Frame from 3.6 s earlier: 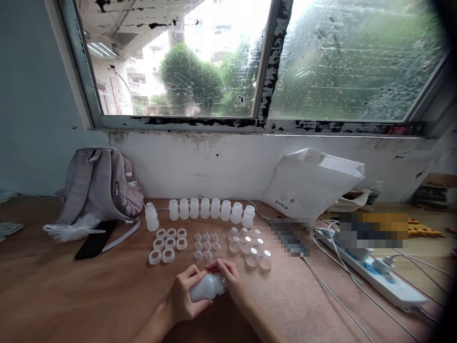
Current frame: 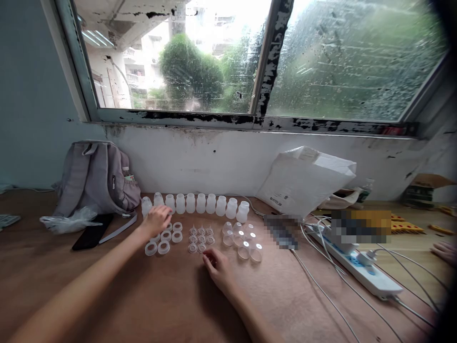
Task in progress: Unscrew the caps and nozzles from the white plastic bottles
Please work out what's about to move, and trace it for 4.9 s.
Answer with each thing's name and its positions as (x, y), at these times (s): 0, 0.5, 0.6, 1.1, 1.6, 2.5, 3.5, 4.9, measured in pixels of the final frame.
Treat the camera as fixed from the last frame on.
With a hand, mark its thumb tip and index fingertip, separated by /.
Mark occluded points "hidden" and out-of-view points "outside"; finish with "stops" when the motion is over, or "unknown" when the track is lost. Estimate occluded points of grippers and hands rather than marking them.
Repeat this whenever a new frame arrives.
white screw ring: (164, 247) (165, 247) (168, 245) (198, 244) (198, 250) stops
left hand: (170, 217)/(172, 214) (168, 247)/(167, 245) (173, 247)/(172, 247) (193, 239)/(198, 235) (195, 244)/(200, 239) (201, 250)/(203, 245) (201, 253)/(203, 241) (198, 255)/(201, 243)
right hand: (205, 257)/(203, 256) (203, 250)/(202, 245) (204, 248)/(204, 244) (210, 248)/(209, 241) (203, 262)/(197, 245) (204, 248)/(201, 248) (205, 254)/(202, 248) (203, 254)/(203, 250)

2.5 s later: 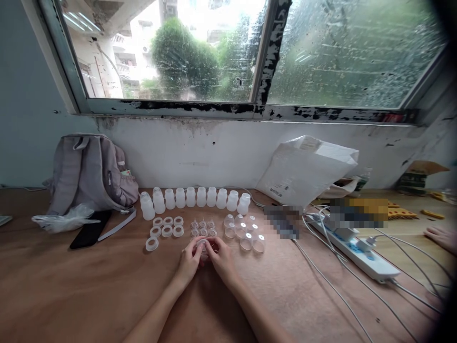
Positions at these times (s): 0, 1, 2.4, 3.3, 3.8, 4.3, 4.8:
left hand: (204, 244)/(206, 239) (204, 247)/(205, 235) (201, 249)/(204, 236) (204, 252)/(209, 244) (207, 252)/(211, 243) (199, 245)/(203, 243) (200, 243)/(202, 242)

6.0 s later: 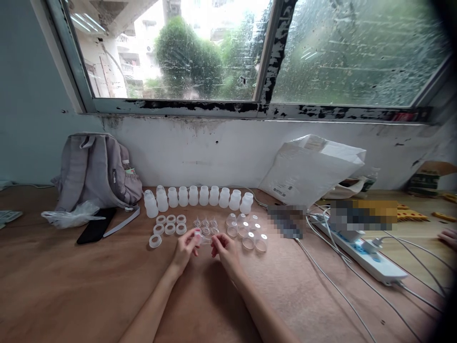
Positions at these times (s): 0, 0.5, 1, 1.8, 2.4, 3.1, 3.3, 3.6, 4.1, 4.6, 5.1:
white plastic bottle body: (173, 197) (173, 197) (173, 197) (178, 203) (181, 236) (190, 243) (189, 245) (188, 246) (188, 246) (190, 249) (194, 250)
white screw ring: (198, 239) (195, 241) (200, 241) (200, 241) (203, 240) (210, 235) (207, 239) (206, 242) (206, 242) (208, 246) (211, 245)
clear silicone nipple: (205, 240) (200, 241) (205, 242) (205, 241) (208, 240) (215, 234) (212, 238) (212, 240) (213, 240) stops
left hand: (195, 234)/(198, 229) (196, 238)/(198, 233) (199, 235)/(201, 230) (178, 200)/(176, 199) (179, 234)/(183, 231) (194, 249)/(193, 234) (194, 252)/(195, 236) (193, 253)/(195, 237) (193, 253)/(196, 237) (195, 256)/(198, 240) (200, 256)/(200, 241)
right hand: (216, 235)/(215, 240) (205, 243)/(204, 243) (210, 242)/(210, 247) (210, 241)/(210, 246) (212, 240)/(212, 245) (220, 233)/(220, 235) (218, 237)/(217, 239) (217, 238)/(216, 241) (217, 237)/(217, 243) (217, 236)/(224, 251) (219, 234)/(223, 249)

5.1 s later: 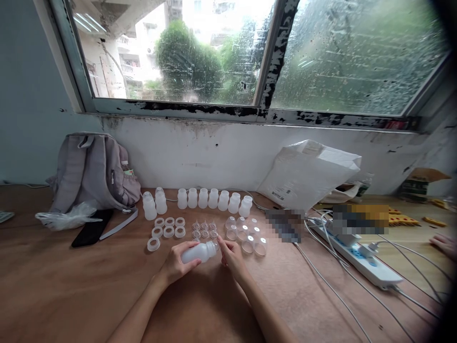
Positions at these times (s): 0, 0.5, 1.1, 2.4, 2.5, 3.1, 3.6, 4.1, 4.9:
white plastic bottle body: (194, 254) (205, 256) (204, 266) (201, 250) (199, 248) (202, 249) (202, 249) (203, 253) (201, 265)
white screw ring: (211, 249) (215, 248) (215, 249) (210, 238) (207, 236) (210, 239) (211, 241) (216, 246) (217, 262)
clear silicone nipple: (216, 245) hidden hidden (214, 233) (211, 230) (215, 234) (216, 236) (221, 244) (222, 262)
clear dome cap: (231, 233) (231, 233) (231, 233) (231, 233) (231, 233) (231, 232) (225, 235) (222, 244) (222, 262)
left hand: (199, 261)/(200, 244) (211, 263)/(207, 245) (211, 259)/(216, 258) (206, 258)/(200, 238) (203, 254)/(198, 236) (204, 255)/(202, 238) (203, 256)/(202, 240) (204, 261)/(204, 243) (203, 275)/(208, 252)
right hand: (219, 238)/(223, 253) (216, 240)/(213, 240) (216, 242)/(209, 240) (219, 240)/(221, 228) (222, 238)/(226, 225) (229, 233)/(231, 222) (230, 235)/(231, 226) (228, 236)/(223, 235) (221, 245)/(217, 255)

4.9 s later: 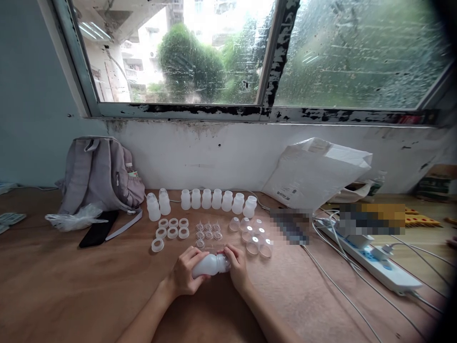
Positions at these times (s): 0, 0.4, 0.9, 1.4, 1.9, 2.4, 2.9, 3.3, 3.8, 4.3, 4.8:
white plastic bottle body: (205, 266) (205, 265) (209, 254) (206, 257) (209, 259) (210, 260) (205, 251) (191, 217) (176, 203) stops
white screw ring: (221, 263) (221, 263) (223, 249) (209, 244) (210, 246) (210, 246) (196, 221) (186, 204) hidden hidden hidden
clear silicone nipple: (226, 263) (227, 256) (229, 247) hidden hidden hidden hidden hidden hidden hidden hidden
clear dome cap: (226, 263) (226, 263) (230, 247) (210, 239) (210, 240) (210, 239) (194, 216) (184, 199) hidden hidden hidden
left hand: (207, 276)/(211, 254) (206, 274)/(212, 253) (208, 263)/(210, 243) (210, 266)/(206, 241) (213, 270)/(206, 239) (212, 257)/(211, 236) (209, 250)/(211, 234) (190, 207)/(187, 193) (179, 194)/(179, 186) (178, 193)/(178, 187) (178, 200)/(179, 194)
right hand: (224, 246)/(220, 256) (224, 247)/(217, 256) (234, 234)/(219, 236) (217, 247)/(209, 239) (220, 245)/(211, 239) (222, 241)/(214, 238) (221, 241)/(213, 239) (218, 243)/(214, 243) stops

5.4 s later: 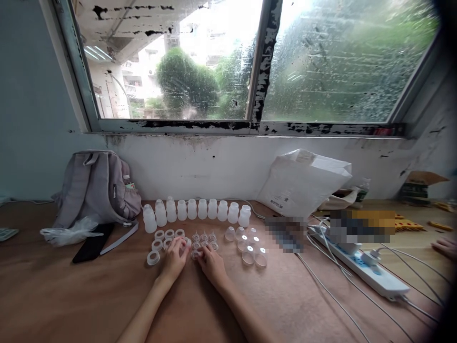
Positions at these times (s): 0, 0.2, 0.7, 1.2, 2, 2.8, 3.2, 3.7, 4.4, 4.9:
white screw ring: (183, 245) (196, 246) (201, 253) (200, 254) (202, 253) (201, 253) (202, 253) (202, 256) (201, 257) (196, 255)
clear silicone nipple: (196, 254) (208, 245) (204, 252) (201, 253) (203, 252) (202, 252) (203, 252) (202, 255) (202, 256) (197, 256)
left hand: (189, 246)/(189, 247) (193, 240)/(196, 243) (199, 246)/(201, 242) (197, 246)/(202, 243) (201, 252)/(202, 247) (201, 258)/(204, 248) (202, 256)/(204, 245) (201, 252)/(202, 254) (199, 250)/(200, 252) (194, 246)/(201, 255)
right hand: (200, 256)/(197, 253) (209, 247)/(211, 245) (206, 257)/(202, 249) (206, 258)/(202, 251) (203, 253)/(202, 251) (204, 255)/(204, 255) (204, 254)/(204, 254) (204, 252)/(202, 254) (207, 249)/(202, 253) (199, 259)/(199, 265)

